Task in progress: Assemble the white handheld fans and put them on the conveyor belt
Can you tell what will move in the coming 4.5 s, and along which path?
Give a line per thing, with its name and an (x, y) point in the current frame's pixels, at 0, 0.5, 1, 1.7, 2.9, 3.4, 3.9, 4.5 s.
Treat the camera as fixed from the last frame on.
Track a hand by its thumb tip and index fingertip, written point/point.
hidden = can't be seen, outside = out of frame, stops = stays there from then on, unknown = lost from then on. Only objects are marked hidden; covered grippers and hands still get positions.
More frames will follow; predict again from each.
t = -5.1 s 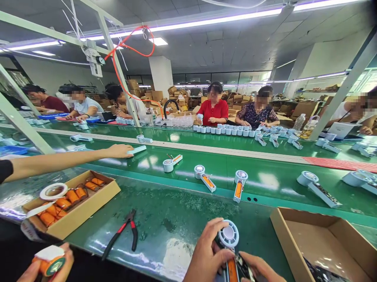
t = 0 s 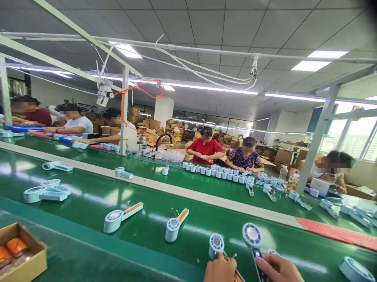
white handheld fan: hidden (223, 238) (231, 241) (258, 269) stops
white handheld fan: (221, 255) hidden hidden outside outside outside outside outside
black circuit board: hidden (226, 252) (234, 255) (263, 281) stops

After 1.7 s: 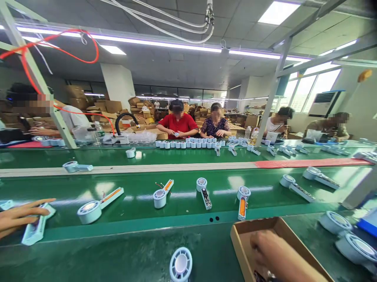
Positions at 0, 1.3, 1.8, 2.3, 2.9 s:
white handheld fan: (180, 270) (180, 270) (181, 275) (182, 280) (182, 280)
left hand: (45, 212)/(60, 214) (69, 194)/(47, 212) outside outside outside

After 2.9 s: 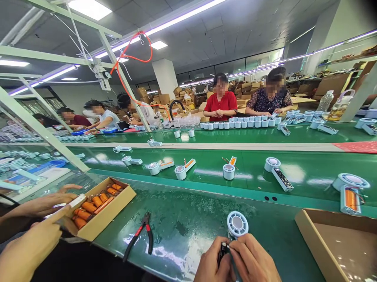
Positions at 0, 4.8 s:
black circuit board: (224, 252) (220, 259)
left hand: (233, 252)/(233, 250) (232, 254)/(230, 260)
right hand: (235, 252)/(230, 253) (240, 254)/(226, 229)

